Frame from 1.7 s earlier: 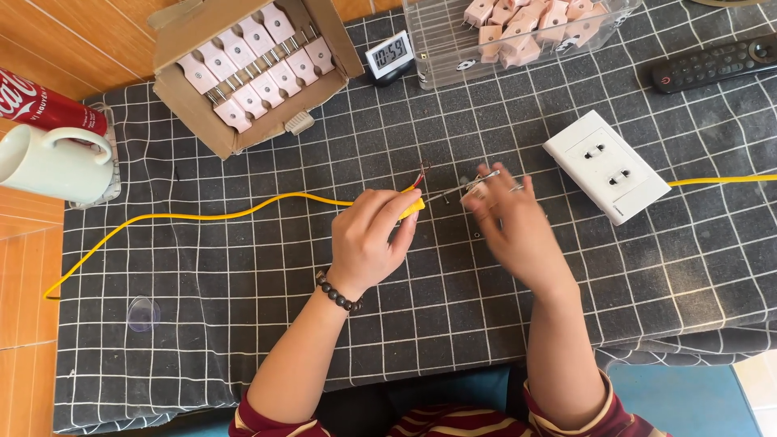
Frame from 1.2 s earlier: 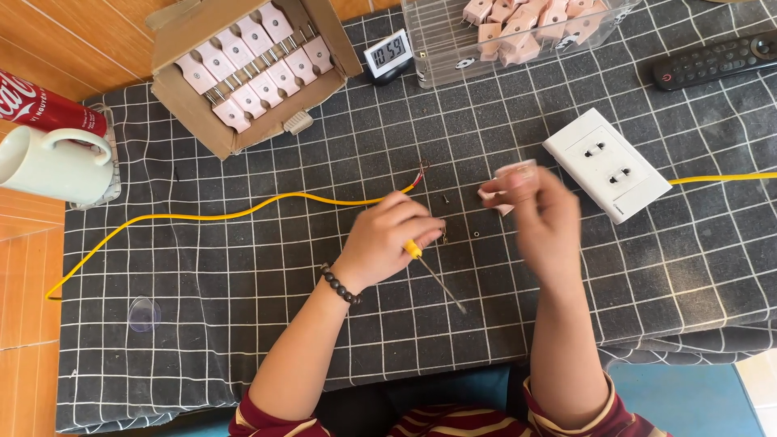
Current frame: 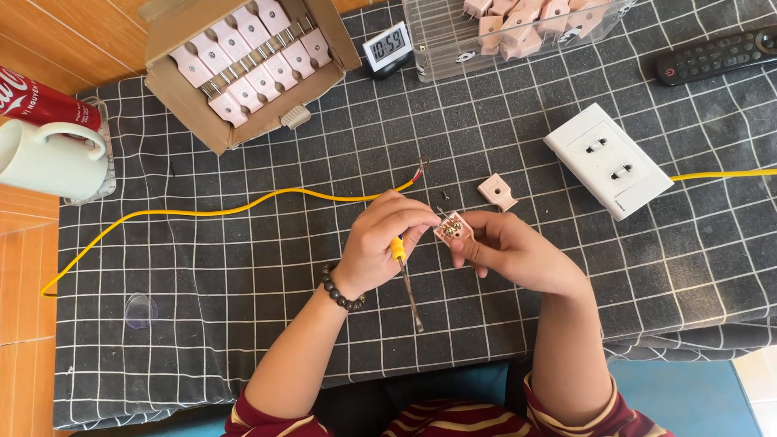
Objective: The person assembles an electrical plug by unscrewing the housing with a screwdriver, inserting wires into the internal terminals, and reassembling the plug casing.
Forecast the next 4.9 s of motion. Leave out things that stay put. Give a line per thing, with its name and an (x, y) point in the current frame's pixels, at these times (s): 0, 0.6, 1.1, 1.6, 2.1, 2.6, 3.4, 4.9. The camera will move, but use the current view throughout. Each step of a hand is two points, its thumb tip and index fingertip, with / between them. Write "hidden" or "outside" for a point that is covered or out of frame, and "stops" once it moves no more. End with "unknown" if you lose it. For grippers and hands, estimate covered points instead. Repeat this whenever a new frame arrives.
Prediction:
yellow-handled screwdriver: (401, 257) (406, 256) (404, 250) (417, 192) (417, 203) (421, 198) (422, 206) (405, 194)
pink plug body with prongs: (453, 228) (454, 228) (461, 223) (506, 177) (501, 178) stops
left hand: (429, 223)/(440, 221) (427, 223)/(439, 225) (424, 214)/(440, 208) (406, 204)/(408, 191) (408, 207)/(412, 201) (414, 206)/(421, 193) (416, 215)/(426, 222) (400, 204)/(403, 191)
right hand: (444, 239)/(448, 260) (441, 241)/(450, 259) (451, 228)/(454, 251) (496, 180)/(489, 188) (494, 184)/(497, 172) (493, 184)/(502, 173) (492, 185)/(495, 177) (494, 185)/(494, 180)

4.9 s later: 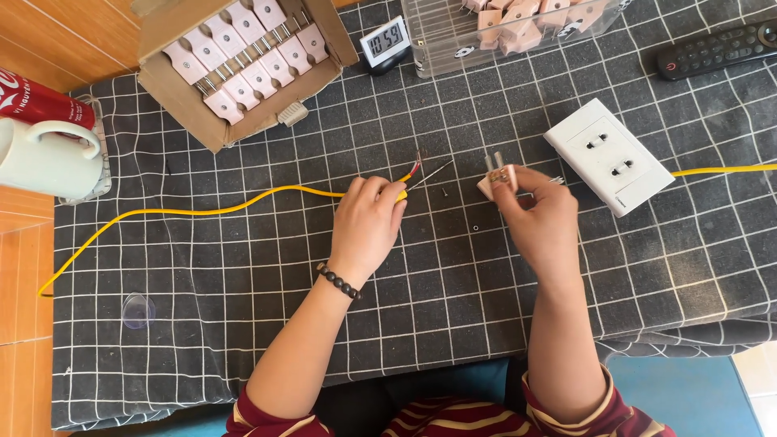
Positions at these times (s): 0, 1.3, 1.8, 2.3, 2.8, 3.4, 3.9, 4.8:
pink plug body with prongs: (503, 178) (462, 215) (468, 213) (514, 168) (490, 176) (458, 201) (449, 204) (439, 201)
pink plug cover: (486, 186) (448, 217) (458, 214) (506, 173) (484, 181) (452, 204) (439, 205) (432, 205)
left hand: (400, 202)/(402, 188) (459, 239)/(451, 217) (461, 242)/(468, 223) (433, 214)/(436, 198) (430, 225)/(439, 219) (443, 218)/(449, 202) (444, 218)/(410, 157) (435, 214)/(402, 158)
right hand: (495, 182)/(495, 177) (469, 208)/(441, 200) (447, 235)/(439, 202) (491, 180)/(493, 159) (468, 193)/(478, 184) (441, 224)/(446, 203) (438, 228)/(440, 204) (473, 230)/(477, 226)

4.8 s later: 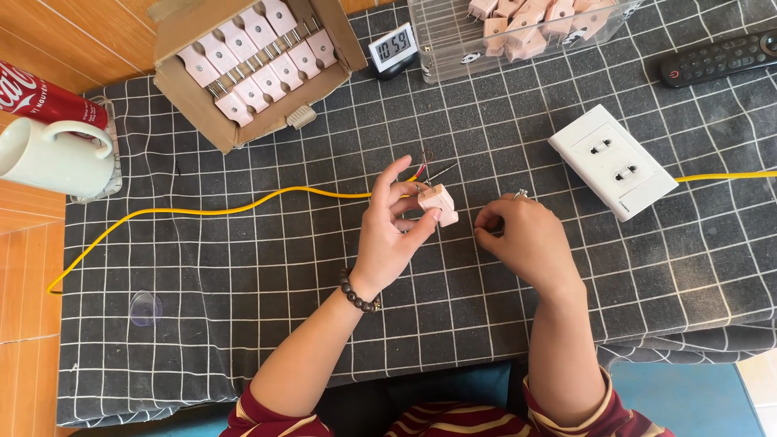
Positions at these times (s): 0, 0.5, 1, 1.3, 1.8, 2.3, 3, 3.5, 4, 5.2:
yellow-handled screwdriver: (420, 185) (420, 185) (420, 185) (420, 185) (404, 197) (403, 182) (442, 231) (450, 216) (444, 218) (439, 219)
pink plug body with prongs: (442, 203) (458, 225) (456, 236) (447, 224) (501, 184) (518, 175) (514, 165) (499, 169) stops
pink plug cover: (435, 206) (447, 228) (446, 239) (444, 230) (500, 190) (516, 181) (509, 172) (492, 174) stops
left hand: (438, 215)/(406, 160) (448, 236)/(424, 162) (446, 248)/(434, 171) (443, 237)/(429, 168) (404, 207)/(402, 168) (403, 196)/(391, 180) (434, 237)/(431, 222) (439, 223)/(447, 213) (428, 225)/(451, 221) (434, 223)/(441, 207)
right hand: (476, 232)/(479, 229) (462, 227)/(469, 202) (462, 238)/(462, 201) (458, 244)/(457, 199) (500, 201)/(525, 175) (517, 191)/(536, 173) (503, 190)/(531, 172) (491, 190)/(514, 181) (495, 189)/(519, 180) (495, 188)/(514, 185)

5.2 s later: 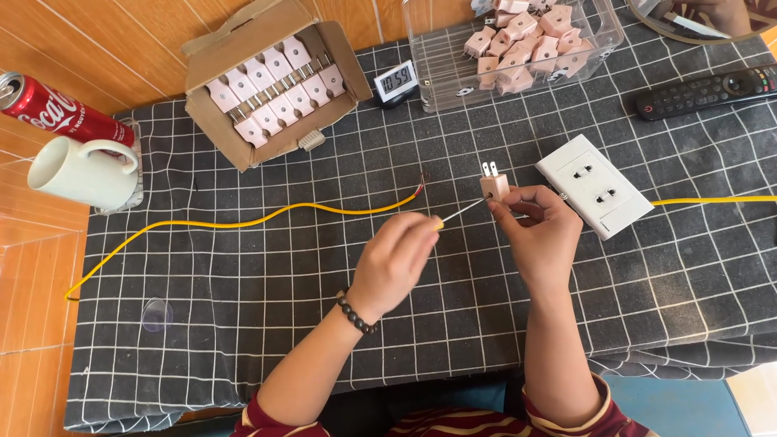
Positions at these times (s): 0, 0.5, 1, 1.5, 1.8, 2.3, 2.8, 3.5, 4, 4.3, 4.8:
yellow-handled screwdriver: (437, 225) (434, 222) (434, 223) (439, 228) (437, 225) (437, 236) (442, 241) (432, 222) (439, 229) (447, 240) (453, 248)
pink plug body with prongs: (498, 186) (496, 187) (496, 186) (496, 188) (514, 180) (520, 181) (514, 186) (505, 189) (507, 189) (522, 183) (528, 183)
pink plug cover: (492, 189) (490, 191) (490, 190) (490, 191) (510, 185) (515, 186) (508, 191) (499, 192) (500, 193) (516, 188) (524, 188)
left hand: (434, 235)/(441, 221) (427, 230)/(419, 201) (430, 233)/(434, 218) (436, 236)/(450, 235) (432, 235)/(435, 217) (424, 240)/(437, 237) (440, 248)/(439, 237) (421, 229)/(441, 228) (439, 240)/(453, 234) (443, 237)/(460, 236) (449, 265)/(474, 235)
right hand: (490, 205)/(507, 203) (490, 207)/(504, 206) (488, 206)/(503, 205) (488, 206)/(507, 198) (495, 202)/(520, 173) (505, 201)/(515, 184) (493, 206)/(510, 187) (488, 204)/(517, 195) (490, 209)/(513, 195) (497, 199)/(517, 186) (510, 199)/(517, 187)

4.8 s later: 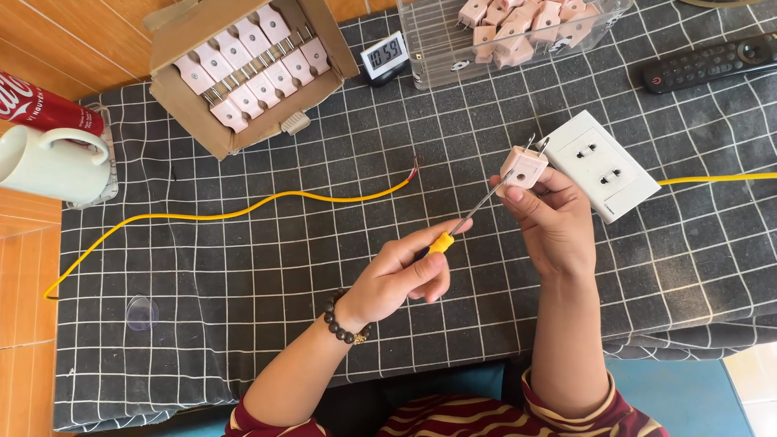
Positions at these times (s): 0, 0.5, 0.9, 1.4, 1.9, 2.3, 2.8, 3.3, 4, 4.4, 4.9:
yellow-handled screwdriver: (446, 239) (446, 239) (428, 228) (430, 218) (450, 235) (452, 234) (437, 217) (432, 216) (451, 238) (432, 227) (428, 215)
pink plug body with prongs: (526, 165) (519, 168) (496, 179) (512, 166) (522, 165) (525, 164) (507, 172) (526, 164) (522, 165) (517, 170) (501, 175)
pink plug cover: (522, 171) (513, 176) (488, 183) (505, 172) (517, 171) (519, 171) (500, 174) (522, 169) (516, 173) (509, 175) (495, 179)
left hand: (442, 258)/(469, 224) (434, 242)/(473, 239) (430, 239)/(437, 218) (433, 232)/(425, 200) (430, 249)/(459, 257) (430, 243)/(460, 264) (434, 236)/(436, 209) (425, 233)/(444, 211) (427, 234)/(453, 267) (419, 222)/(434, 245) (424, 221)/(428, 207)
right hand: (506, 184)/(515, 170) (490, 192)/(513, 173) (485, 201)/(507, 182) (488, 190)/(507, 168) (504, 185)/(511, 164) (502, 187)/(518, 167) (493, 193)/(517, 177) (510, 187)/(522, 165) (501, 189)/(516, 169) (493, 189)/(520, 177) (497, 197)/(509, 184)

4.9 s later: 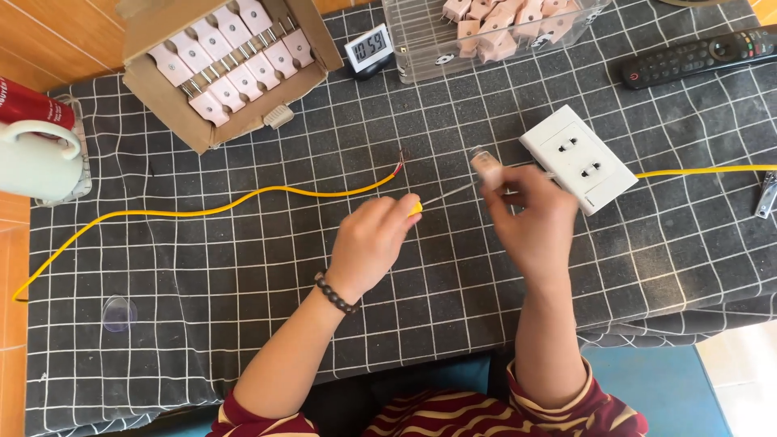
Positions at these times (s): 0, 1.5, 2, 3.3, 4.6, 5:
yellow-handled screwdriver: (418, 208) (425, 222) (414, 202) (422, 210) stops
pink plug body with prongs: (489, 168) (489, 174) (500, 156) (434, 218) (438, 218) (440, 227)
pink plug cover: (483, 171) (483, 180) (492, 160) (428, 220) (438, 224) (439, 221)
left hand: (414, 214)/(417, 199) (425, 224)/(435, 244) (413, 213)/(412, 194) (429, 220)/(432, 195) (435, 230)/(418, 214) (438, 235)/(433, 220)
right hand: (485, 189)/(497, 176) (473, 192)/(491, 172) (485, 174)/(499, 155) (432, 248)/(439, 230) (458, 210)/(463, 245) (452, 190)/(433, 229)

